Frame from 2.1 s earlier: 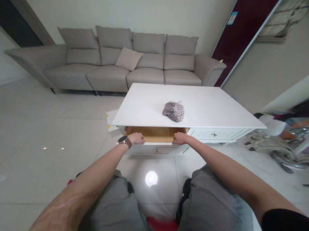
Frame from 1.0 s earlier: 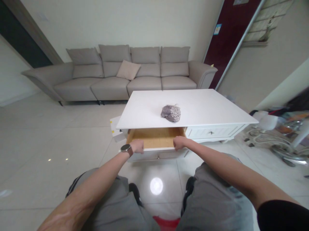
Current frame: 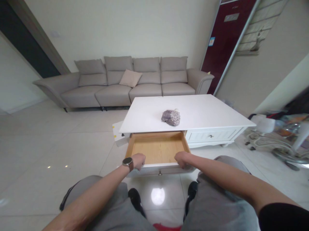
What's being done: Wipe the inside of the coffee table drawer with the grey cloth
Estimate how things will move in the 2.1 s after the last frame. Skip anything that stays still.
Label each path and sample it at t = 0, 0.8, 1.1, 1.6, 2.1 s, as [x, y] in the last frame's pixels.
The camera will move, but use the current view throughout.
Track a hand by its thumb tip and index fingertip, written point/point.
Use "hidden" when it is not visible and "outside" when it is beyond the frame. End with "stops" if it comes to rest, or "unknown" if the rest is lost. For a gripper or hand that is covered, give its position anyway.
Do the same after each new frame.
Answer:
grey patterned cloth: [171, 117] [171, 117] [171, 117] [172, 117] [155, 137]
left hand: [138, 169]/[140, 168] [155, 158]/[150, 160] [175, 127]/[175, 120] [170, 119]/[171, 119] [152, 127]/[154, 129]

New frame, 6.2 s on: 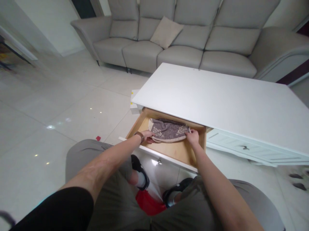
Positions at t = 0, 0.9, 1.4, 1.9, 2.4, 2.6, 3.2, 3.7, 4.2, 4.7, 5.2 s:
grey patterned cloth: [168, 131] [169, 133] [174, 124] [177, 132] [170, 146] [171, 141] [181, 121] [170, 138] [170, 133] [171, 133] [176, 124]
left hand: [158, 135]/[155, 136] [146, 120]/[149, 117] [153, 95]/[150, 100] [149, 125]/[148, 127] [157, 134]/[151, 135] [158, 127]/[153, 129] [156, 107]/[155, 110] [152, 136]/[149, 135] [156, 132]/[152, 128] [162, 133]/[158, 131] [182, 128]/[184, 127]
right hand: [186, 134]/[187, 132] [197, 130]/[198, 124] [215, 110]/[216, 111] [209, 138]/[210, 137] [197, 141]/[196, 141] [197, 134]/[195, 135] [214, 122]/[213, 119] [193, 144]/[188, 141] [187, 145]/[186, 138] [186, 147]/[185, 143] [179, 135]/[180, 120]

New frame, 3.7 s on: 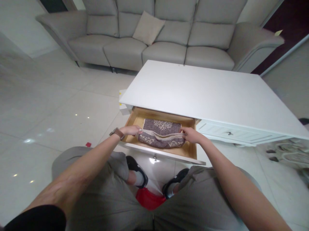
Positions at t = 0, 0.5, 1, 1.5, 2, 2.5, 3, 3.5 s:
grey patterned cloth: [162, 133] [162, 129] [163, 129] [166, 119] [184, 118] [192, 120] [173, 118] [155, 123]
left hand: [144, 134]/[141, 133] [149, 129]/[144, 127] [154, 129]/[150, 128] [172, 122]/[173, 121] [163, 127]/[161, 123] [171, 125]/[173, 124] [168, 118]/[170, 116] [155, 120]/[155, 119]
right hand: [184, 136]/[179, 134] [179, 138]/[177, 132] [178, 140]/[177, 136] [170, 129]/[169, 115] [204, 104]/[198, 102] [218, 107]/[214, 107] [173, 128]/[168, 115] [160, 143]/[156, 137]

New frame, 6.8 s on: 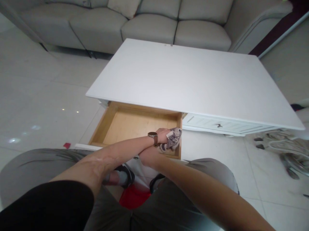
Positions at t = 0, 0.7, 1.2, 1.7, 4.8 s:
grey patterned cloth: [171, 139] [145, 118] [165, 125] [125, 116] hidden
left hand: [172, 141]/[170, 137] [150, 122]/[149, 119] [163, 129]/[170, 128] [125, 121]/[128, 116] unknown

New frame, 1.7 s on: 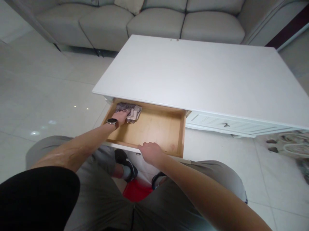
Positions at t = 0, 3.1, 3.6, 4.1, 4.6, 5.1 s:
grey patterned cloth: [128, 112] hidden hidden [164, 124] [125, 113] [118, 109]

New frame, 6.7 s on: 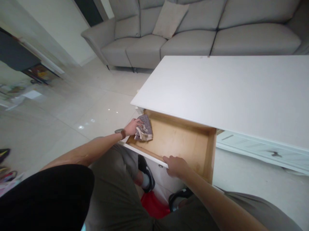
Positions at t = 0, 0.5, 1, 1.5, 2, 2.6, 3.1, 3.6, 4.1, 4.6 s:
grey patterned cloth: [143, 128] [139, 137] [141, 137] [144, 130] [149, 122] [149, 120] [153, 122] [169, 128] [193, 143] hidden
left hand: [137, 130]/[142, 130] [133, 143]/[136, 141] [137, 141]/[139, 139] [141, 134]/[143, 132] [146, 123]/[148, 122] [147, 124]/[152, 119] [152, 129]/[155, 118] [173, 133]/[172, 121] [192, 147]/[199, 140] unknown

